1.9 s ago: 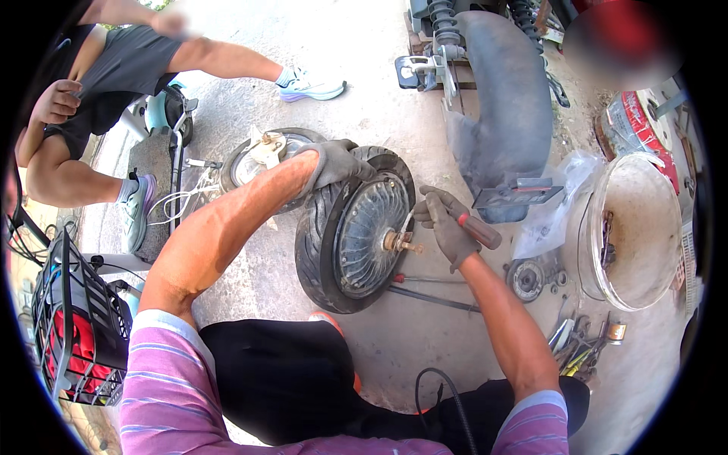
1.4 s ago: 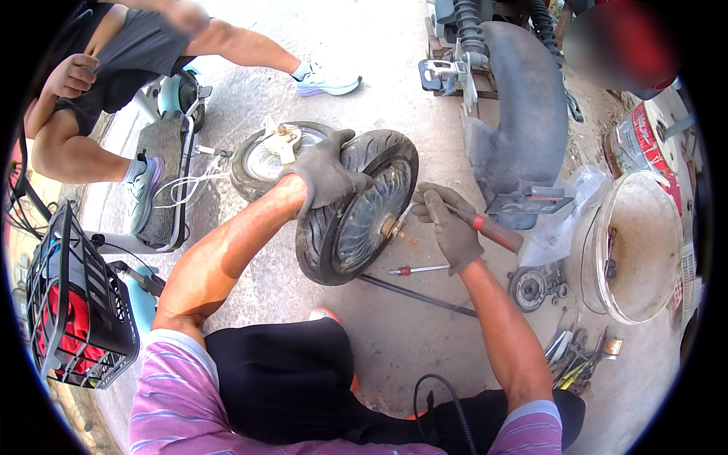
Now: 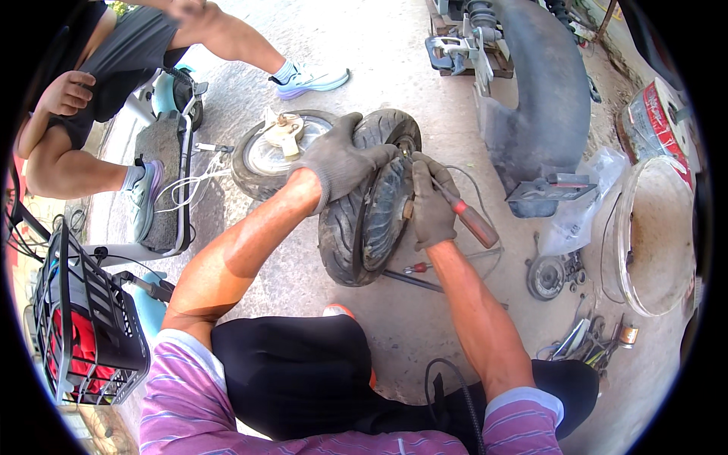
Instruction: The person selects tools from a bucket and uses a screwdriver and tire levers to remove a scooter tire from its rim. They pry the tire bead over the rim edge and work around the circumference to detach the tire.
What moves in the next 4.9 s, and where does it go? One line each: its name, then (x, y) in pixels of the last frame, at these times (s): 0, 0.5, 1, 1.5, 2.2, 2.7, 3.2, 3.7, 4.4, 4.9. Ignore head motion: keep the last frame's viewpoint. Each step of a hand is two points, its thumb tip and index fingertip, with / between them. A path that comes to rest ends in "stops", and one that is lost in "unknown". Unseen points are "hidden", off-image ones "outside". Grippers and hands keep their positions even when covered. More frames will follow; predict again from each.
scooter hub-motor wheel with black tire: (369, 199) (370, 198) (369, 198) (369, 197) (363, 194) (361, 191) (368, 185) (370, 180) (374, 182) (355, 192)
screwdriver with large red-brown handle: (464, 213) (465, 211) (466, 208) (467, 207) (441, 200) (494, 247) (671, 270) hidden hidden hidden
left hand: (392, 153)/(351, 121) (395, 151)/(353, 122) (395, 151)/(351, 121) (395, 151)/(351, 120) (374, 144)/(346, 113) (368, 135)/(346, 108) (372, 141)/(370, 101) (354, 139)/(363, 101) (360, 186)/(361, 133) (344, 192)/(340, 147)
right hand: (416, 164)/(413, 158) (418, 163)/(415, 156) (417, 160)/(415, 155) (417, 159)/(415, 154) (406, 155)/(404, 152) (428, 245)/(422, 232) (651, 270)/(653, 270) (663, 262)/(661, 254) (408, 180)/(405, 132) (382, 189)/(387, 142)

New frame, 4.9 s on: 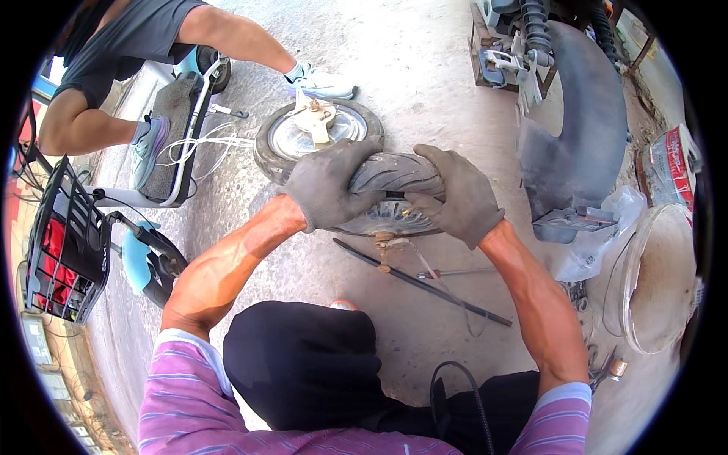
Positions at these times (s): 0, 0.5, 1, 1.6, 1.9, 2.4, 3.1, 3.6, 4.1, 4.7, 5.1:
scooter hub-motor wheel with black tire: (384, 196) (392, 200) (403, 200) (416, 195) (419, 198) (424, 202) (429, 207) (422, 205) (418, 200) (398, 205) (411, 202)
left hand: (374, 195)/(375, 147) (385, 203)/(385, 148) (378, 211)/(379, 154) (399, 196)/(395, 145) (374, 213)/(367, 162) (389, 214)/(371, 165) (413, 213)/(396, 176) (386, 219)/(375, 161) (383, 213)/(360, 165) (384, 209)/(370, 162) (398, 206)/(387, 145)
right hand: (413, 195)/(423, 149) (431, 203)/(435, 157) (424, 207)/(431, 156) (437, 194)/(449, 148) (457, 209)/(472, 159) (466, 213)/(487, 167) (441, 212)/(455, 163) (440, 208)/(454, 153) (458, 204)/(480, 157) (409, 206)/(430, 157) (433, 202)/(449, 152)

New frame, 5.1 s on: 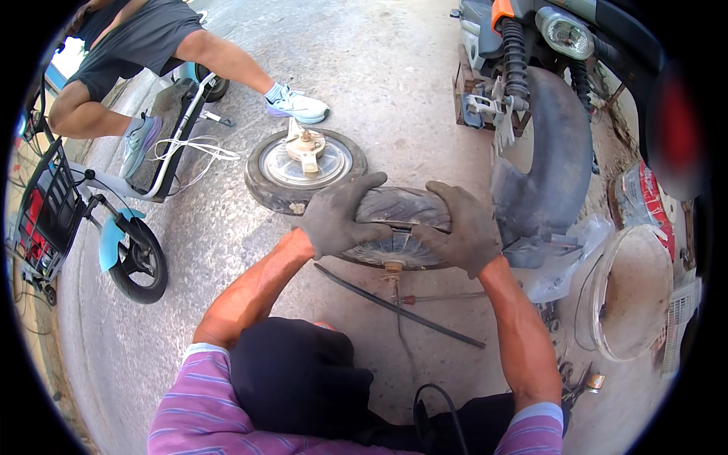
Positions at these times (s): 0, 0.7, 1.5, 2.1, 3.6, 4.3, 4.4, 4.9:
scooter hub-motor wheel with black tire: (396, 227) (392, 230) (409, 231) (408, 231) (387, 233) (384, 234) (385, 232) (364, 231)
left hand: (384, 231)/(378, 175) (368, 240)/(357, 199) (386, 242)/(377, 194) (395, 236)/(379, 196) (382, 238)/(379, 189) (386, 236)/(377, 200) (384, 235)/(374, 198) (340, 234)/(336, 190)
right hand: (416, 228)/(433, 184) (393, 232)/(413, 184) (427, 239)/(439, 192) (419, 233)/(434, 198) (401, 237)/(415, 199) (396, 238)/(409, 202) (394, 235)/(410, 196) (405, 251)/(420, 220)

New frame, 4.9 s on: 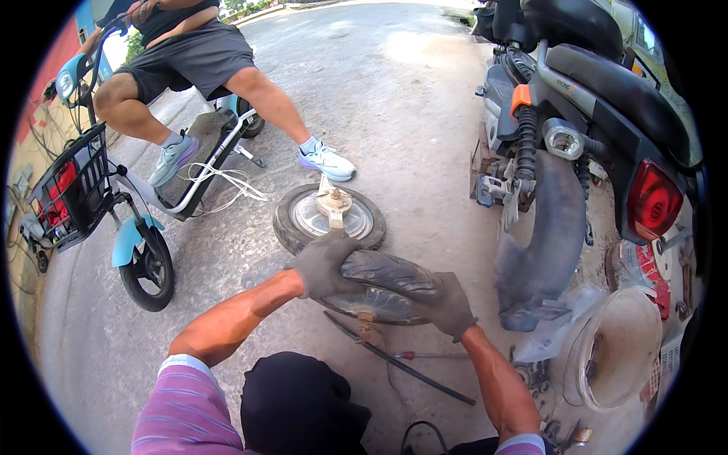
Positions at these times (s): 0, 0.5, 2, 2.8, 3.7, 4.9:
scooter hub-motor wheel with black tire: (379, 287) (390, 290) (386, 290) (393, 282) (372, 282) (389, 286)
left hand: (359, 286)/(361, 247) (377, 294)/(383, 248) (347, 291)/(348, 253) (391, 281)/(388, 247) (339, 282)/(336, 241) (383, 282)/(385, 243)
right hand: (412, 309)/(429, 283) (402, 300)/(418, 268) (411, 304)/(429, 271) (403, 282)/(419, 252) (406, 305)/(423, 278) (398, 287)/(420, 253)

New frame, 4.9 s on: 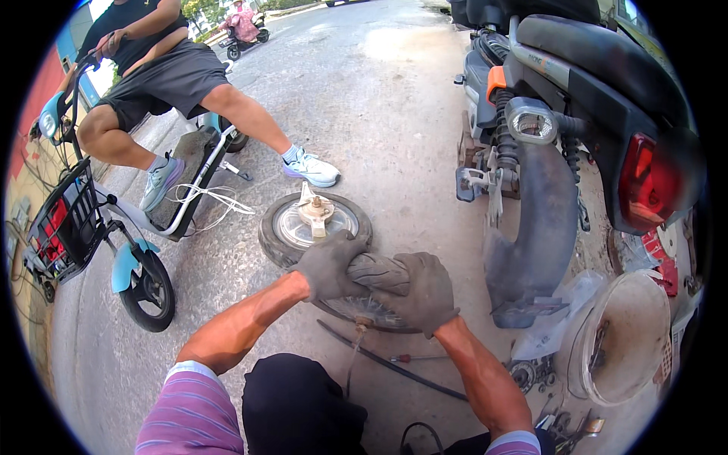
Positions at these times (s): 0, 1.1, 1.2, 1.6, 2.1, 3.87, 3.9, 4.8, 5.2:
scooter hub-motor wheel with black tire: (371, 292) (371, 287) (374, 286) (359, 288) (367, 295) (373, 298) (374, 300) (393, 311) (390, 295)
left hand: (365, 289)/(364, 249) (362, 278)/(358, 238) (353, 277)/(349, 236) (323, 285)/(318, 246) (365, 287)/(365, 247) (350, 287)/(359, 249) (350, 289)/(360, 251) (370, 306)/(408, 274) (364, 300)/(369, 251)
right hand: (380, 293)/(401, 257) (394, 285)/(411, 248) (403, 293)/(419, 257) (401, 304)/(416, 279) (387, 296)/(409, 261) (370, 294)/(396, 268) (370, 295)/(396, 269) (362, 359)/(383, 327) (399, 304)/(403, 286)

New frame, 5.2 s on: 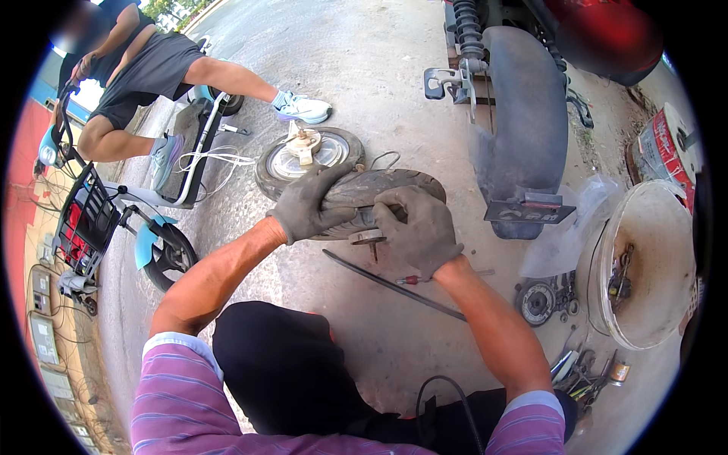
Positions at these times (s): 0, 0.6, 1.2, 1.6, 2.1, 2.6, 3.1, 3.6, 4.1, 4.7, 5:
scooter hub-motor wheel with black tire: (370, 206) (365, 195) (364, 193) (372, 187) (383, 180) (390, 169) (387, 171) (384, 182) (381, 180) (380, 177) (385, 173)
long flat metal pry tool with red collar: (423, 278) (423, 278) (423, 278) (423, 278) (448, 280) (469, 278) (441, 215) (430, 179) (406, 182) (407, 183) (407, 173)
left hand: (347, 216)/(344, 165) (348, 195)/(339, 152) (355, 183)/(343, 153) (367, 173)/(353, 143) (384, 159)/(372, 132) (410, 149)/(398, 128) (406, 154)/(397, 136) (396, 170)/(385, 147) (391, 160)/(374, 135) (394, 132)/(375, 131) (399, 128)/(378, 130)
right hand: (375, 213)/(381, 195) (383, 193)/(397, 154) (384, 183)/(399, 154) (421, 197)/(434, 160) (432, 281)/(446, 281) (460, 297)/(469, 287) (461, 261)/(459, 222) (481, 207)/(463, 191) (434, 208)/(435, 200) (431, 217)/(443, 210) (427, 205)/(438, 206)

